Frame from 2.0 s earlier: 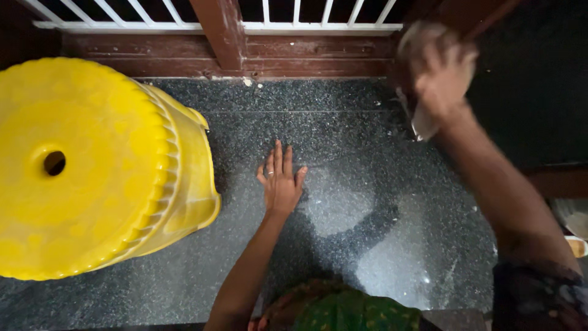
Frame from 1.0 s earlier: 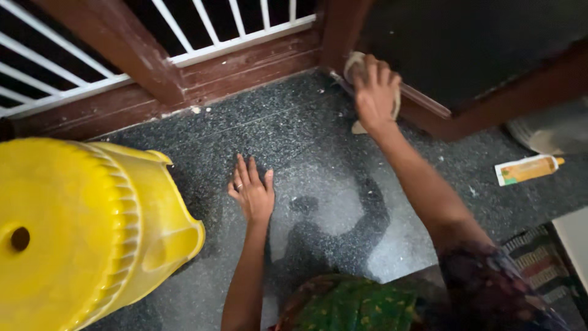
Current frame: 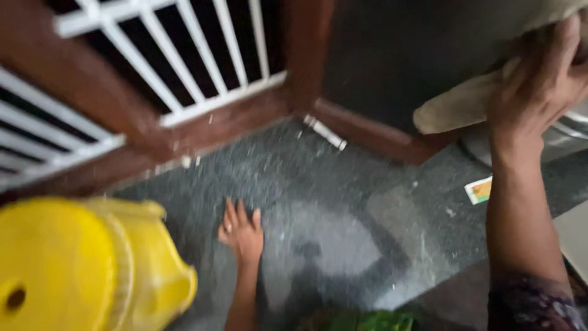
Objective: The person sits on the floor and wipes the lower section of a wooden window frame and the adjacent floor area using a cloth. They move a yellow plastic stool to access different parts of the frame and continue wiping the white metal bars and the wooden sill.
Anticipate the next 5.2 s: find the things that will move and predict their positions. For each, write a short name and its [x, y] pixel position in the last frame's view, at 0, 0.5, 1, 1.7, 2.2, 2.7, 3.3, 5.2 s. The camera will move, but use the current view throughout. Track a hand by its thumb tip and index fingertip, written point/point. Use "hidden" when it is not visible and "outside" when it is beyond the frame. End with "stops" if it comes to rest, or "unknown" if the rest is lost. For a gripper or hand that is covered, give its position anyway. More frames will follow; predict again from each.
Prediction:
beige cleaning cloth: [478, 97] [414, 126] [509, 11] [331, 20] [229, 26] [186, 14] outside outside
left hand: [257, 210]/[238, 200] [254, 211]/[235, 201] [253, 210]/[235, 200] [257, 215]/[236, 204] [257, 217]/[235, 207] [242, 211]/[223, 204] [218, 184]/[194, 179] [216, 186]/[193, 181]
right hand: [522, 71]/[549, 26] [420, 140]/[415, 124] [507, 24]/outside unknown

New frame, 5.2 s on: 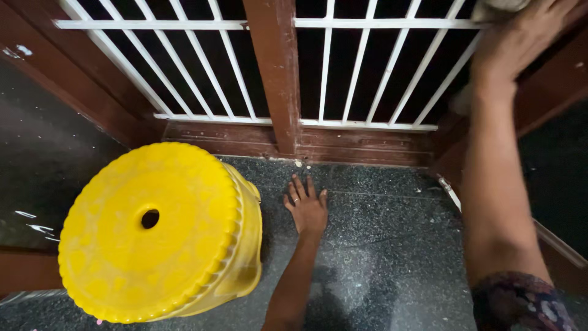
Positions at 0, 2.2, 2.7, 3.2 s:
beige cleaning cloth: [496, 14] [307, 156] [402, 39] [450, 55]
right hand: [521, 11]/outside [314, 155]/[310, 154] outside [493, 11]/outside

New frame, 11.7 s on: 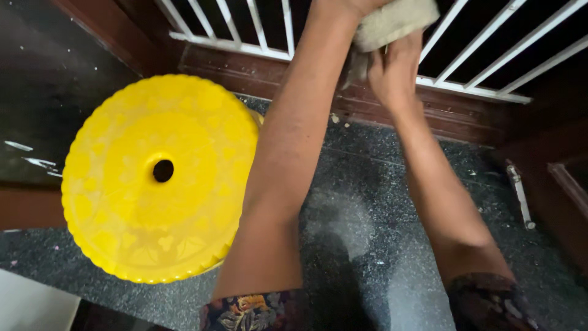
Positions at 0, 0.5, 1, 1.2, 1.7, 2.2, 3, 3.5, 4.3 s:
beige cleaning cloth: [386, 29] [359, 122] [384, 160] [382, 159] [386, 165] [382, 173] [487, 220] [390, 181] [306, 206]
yellow plastic stool: [164, 177] [164, 177] [164, 177] [164, 177] [164, 177] [177, 184] [231, 199] [330, 184] [401, 138]
right hand: [372, 50]/[370, 32] [368, 145]/[364, 135] [391, 184]/[396, 171] [386, 182]/[391, 169] [390, 189]/[396, 177] [389, 195]/[394, 183] [505, 243]/[516, 209] [440, 211]/[404, 194] [315, 226]/[315, 185]

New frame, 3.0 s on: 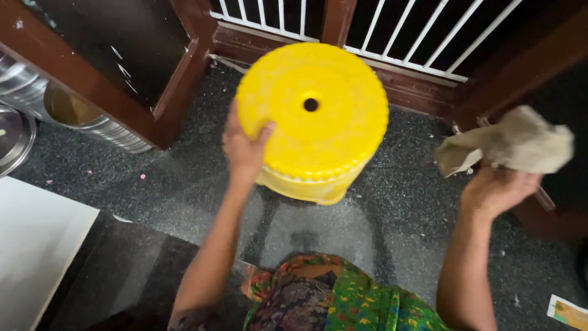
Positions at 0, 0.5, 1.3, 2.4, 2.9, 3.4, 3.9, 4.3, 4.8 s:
beige cleaning cloth: [510, 145] [453, 104] [378, 126] [239, 61] outside outside outside outside outside
yellow plastic stool: [311, 121] [384, 126] [442, 98] stops
left hand: [272, 125]/[234, 99] [345, 146]/[318, 123] [341, 129]/[332, 103] [235, 80]/[232, 65] outside unknown
right hand: [522, 157]/[531, 138] [488, 123]/[463, 112] [387, 139]/[386, 113] [248, 86]/[242, 60] [327, 111]/[336, 97] [332, 110]/[340, 94] stops

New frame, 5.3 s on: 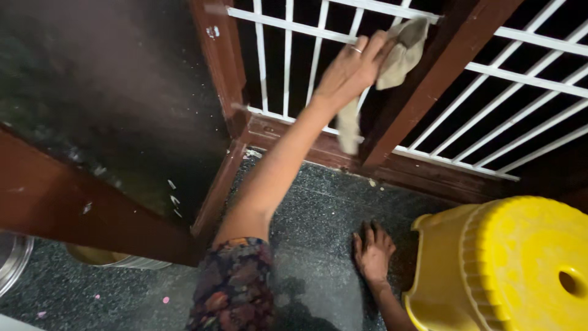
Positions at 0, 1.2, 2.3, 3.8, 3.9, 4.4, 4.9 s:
beige cleaning cloth: [390, 64] [269, 110] [284, 75] [311, 125] [314, 126] [341, 71] [322, 124]
left hand: [368, 58]/[382, 35] [275, 113]/[274, 106] [282, 78]/[278, 58] [317, 129]/[321, 123] [318, 129]/[325, 120] [340, 83]/[348, 72] [326, 131]/[332, 119]

